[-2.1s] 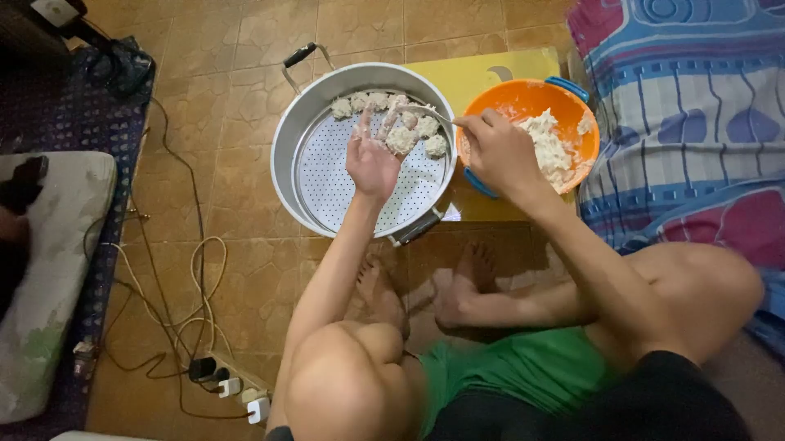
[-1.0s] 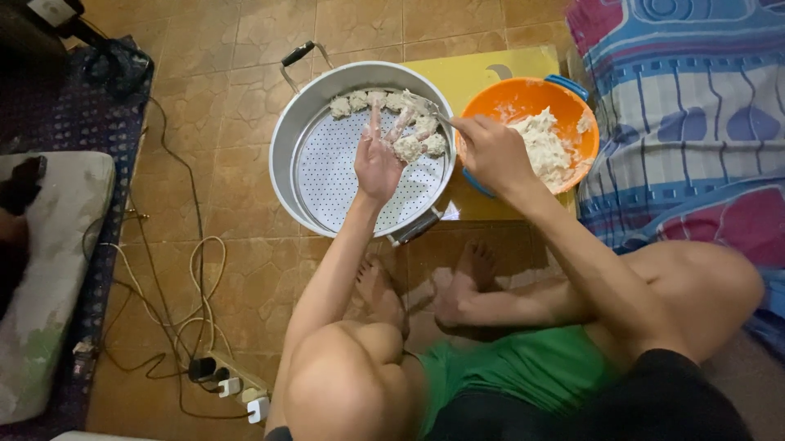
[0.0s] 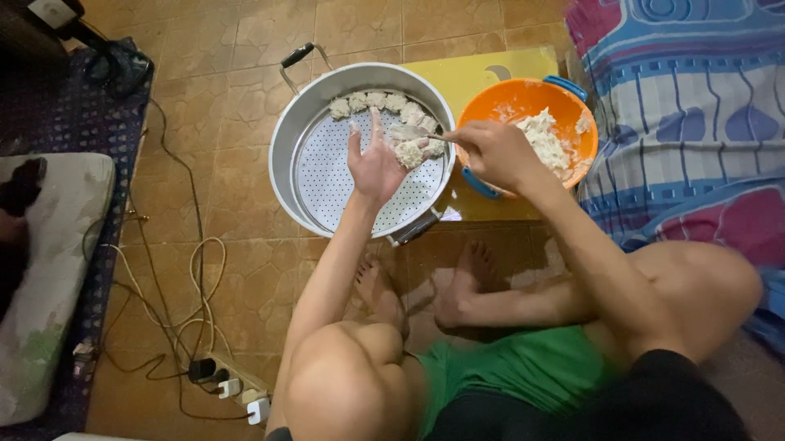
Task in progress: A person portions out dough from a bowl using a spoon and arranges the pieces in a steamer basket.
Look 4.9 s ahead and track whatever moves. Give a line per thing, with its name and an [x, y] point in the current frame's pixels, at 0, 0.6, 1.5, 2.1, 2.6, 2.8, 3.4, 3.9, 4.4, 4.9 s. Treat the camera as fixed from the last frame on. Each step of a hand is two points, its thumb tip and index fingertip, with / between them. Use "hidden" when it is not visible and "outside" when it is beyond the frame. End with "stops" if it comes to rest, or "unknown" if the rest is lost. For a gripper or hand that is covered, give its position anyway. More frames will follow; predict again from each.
metal spoon: [434, 136] [448, 120] [440, 132] [435, 129] [430, 123] [427, 130] [434, 137] [445, 117] [443, 122] [442, 123]
round white dumpling: [410, 153] [403, 149] [402, 152] [397, 147] [393, 135] stops
left hand: [354, 127]/[376, 106] [348, 130]/[370, 105] [346, 130]/[372, 106] [340, 130]/[367, 106] [345, 131]/[359, 110] [350, 128]/[363, 111] [354, 128]/[370, 115] [352, 129]/[368, 114] [365, 128]/[369, 112] [362, 124]/[368, 105]
right hand: [465, 142]/[449, 143] [469, 132]/[456, 125] [464, 138]/[448, 135] [459, 141]/[445, 136] [462, 134]/[445, 130] [456, 136]/[440, 135] [466, 138]/[449, 138] [479, 121]/[462, 120] [477, 125]/[464, 125] [476, 130]/[463, 130]

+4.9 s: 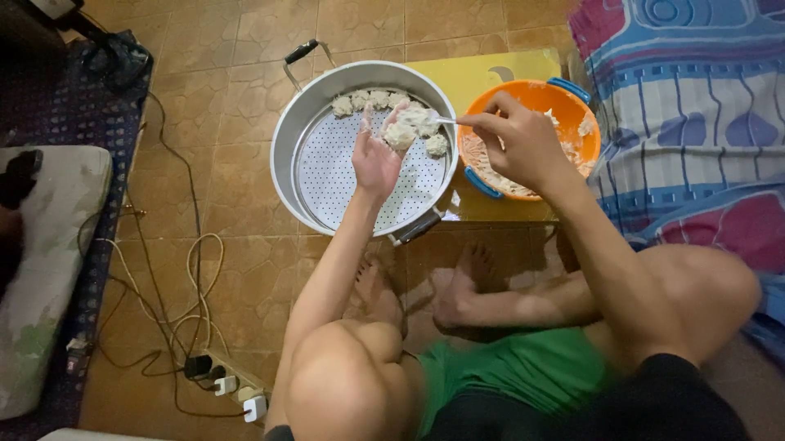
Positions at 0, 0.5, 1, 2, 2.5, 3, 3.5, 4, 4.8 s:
metal spoon: [444, 121] [442, 139] [434, 128] [440, 131] [437, 129] [432, 132] [435, 138] [435, 118] [431, 137]
left hand: [363, 121]/[369, 103] [359, 127]/[364, 101] [365, 131]/[367, 102] [358, 131]/[361, 100] [357, 131]/[365, 104] [354, 130]/[362, 103] [357, 132]/[361, 103] [363, 131]/[367, 103] [351, 133]/[364, 111]
right hand: [478, 129]/[465, 129] [473, 143]/[460, 144] [464, 135]/[447, 135] [473, 137]/[459, 138] [470, 134]/[454, 132] [466, 137]/[451, 138] [470, 142]/[455, 144] [471, 131]/[451, 126] [464, 144]/[449, 146]

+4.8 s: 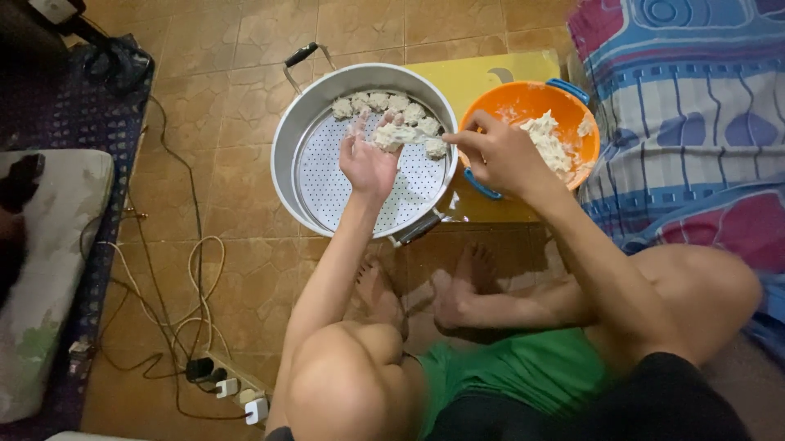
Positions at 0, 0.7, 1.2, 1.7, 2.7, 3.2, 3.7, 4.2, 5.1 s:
metal spoon: [430, 136] [433, 133] [441, 135] [436, 143] [441, 142] [436, 123] [443, 133] [445, 117] [443, 128]
left hand: [351, 132]/[364, 111] [352, 132]/[364, 108] [355, 129]/[364, 104] [359, 133]/[365, 105] [361, 133]/[368, 100] [367, 133]/[370, 103] [350, 131]/[362, 103] [341, 129]/[357, 104] [373, 132]/[366, 104]
right hand: [464, 143]/[449, 145] [466, 140]/[451, 141] [471, 139]/[461, 142] [465, 147]/[453, 149] [469, 144]/[461, 147] [465, 134]/[452, 136] [476, 137]/[468, 140] [480, 125]/[467, 126] [474, 133]/[463, 136]

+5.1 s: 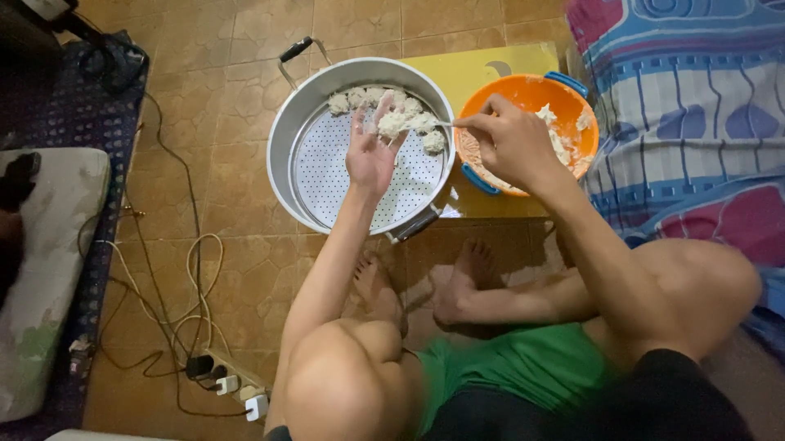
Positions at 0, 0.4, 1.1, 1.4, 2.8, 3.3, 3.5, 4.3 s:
metal spoon: [442, 124] [442, 118] [433, 125] [442, 124] [487, 135] [488, 131] stops
round white dumpling: [391, 125] [389, 123] [382, 119] [387, 122] [406, 184] [400, 187] [402, 186] [431, 173]
left hand: [371, 127]/[364, 99] [380, 134]/[350, 97] [378, 138]/[339, 97] [362, 134]/[337, 99] [397, 195]/[424, 146] [395, 209]/[395, 157] [406, 209]/[407, 166] [425, 186]/[431, 136]
right hand: [473, 129]/[462, 132] [482, 123]/[468, 125] [471, 132]/[457, 132] [474, 130]/[462, 132] [523, 139]/[506, 134] [522, 137]/[508, 131] [519, 138]/[505, 132] [518, 132]/[504, 126]

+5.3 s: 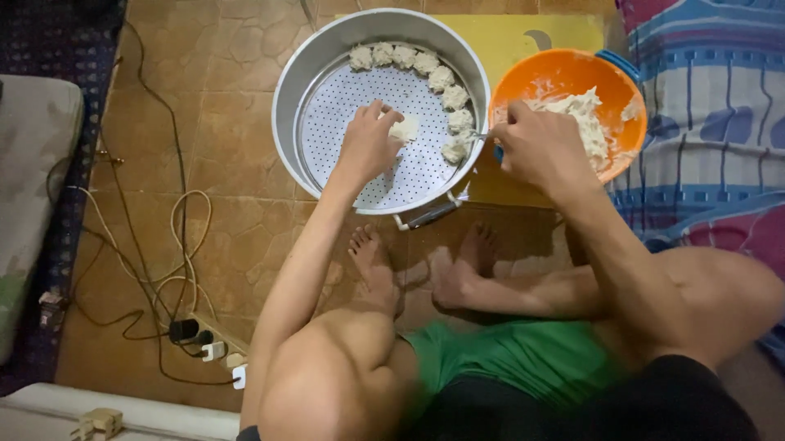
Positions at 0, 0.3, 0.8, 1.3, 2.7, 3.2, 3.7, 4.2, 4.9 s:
metal spoon: [482, 136] [483, 138] [486, 132] [513, 86] [603, 106] [596, 100] [574, 101] [577, 99] [594, 82]
square dumpling wrapper: [402, 127] [402, 127] [397, 125] [396, 123] [441, 103] [462, 108] [456, 110] stops
dollop of white dough: hidden hidden hidden hidden hidden hidden hidden [554, 101] [555, 80]
left hand: [397, 144]/[400, 120] [391, 144]/[396, 123] [392, 143]/[394, 124] [392, 131]/[386, 131] [407, 92]/[422, 74] [417, 104]/[424, 81] [416, 106]/[421, 86] stops
right hand: [510, 141]/[505, 140] [513, 139]/[509, 141] [513, 134]/[507, 134] [551, 91]/[535, 82] [641, 113]/[642, 93] [630, 102]/[641, 99] [598, 102]/[602, 110] [598, 101]/[604, 93] [627, 84]/[637, 75]

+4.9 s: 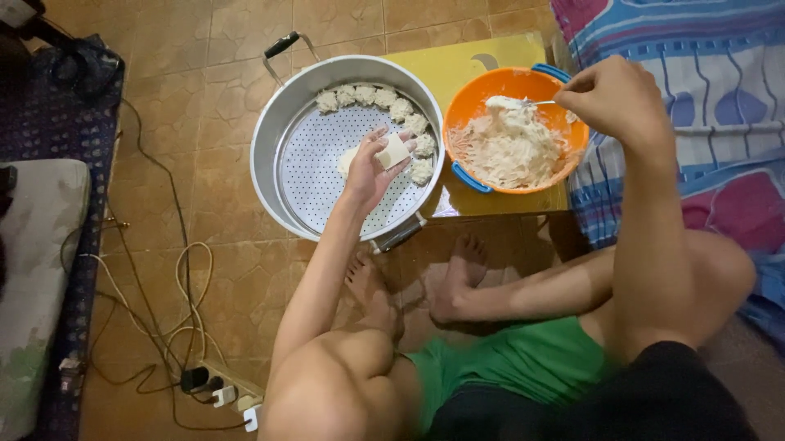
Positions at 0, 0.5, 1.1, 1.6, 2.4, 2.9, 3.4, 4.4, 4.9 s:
metal spoon: [536, 103] [529, 82] [434, 135] [421, 130] [438, 123] [427, 131] [431, 121] [430, 127] [435, 123]
square dumpling wrapper: [392, 152] [391, 150] [393, 146] [388, 139] [384, 137] [384, 138] [381, 133] [383, 134] [391, 136]
dollop of white dough: [502, 105] [485, 75] [395, 137] [391, 137] [392, 133] [390, 134] [387, 127] [389, 129] [395, 131]
left hand: [382, 146]/[386, 127] [374, 138]/[385, 127] [369, 130]/[390, 122] [368, 130]/[386, 119] [368, 134]/[381, 119] [365, 132]/[382, 115] [370, 133]/[374, 114] [367, 129]/[379, 106] [384, 145]/[379, 113]
right hand: [564, 102]/[572, 92] [562, 88]/[564, 80] [463, 138]/[456, 134] [451, 131]/[445, 136] [472, 120]/[470, 130] [457, 130]/[456, 141] [464, 121]/[461, 131] [463, 122]/[457, 131] [472, 114]/[463, 126]

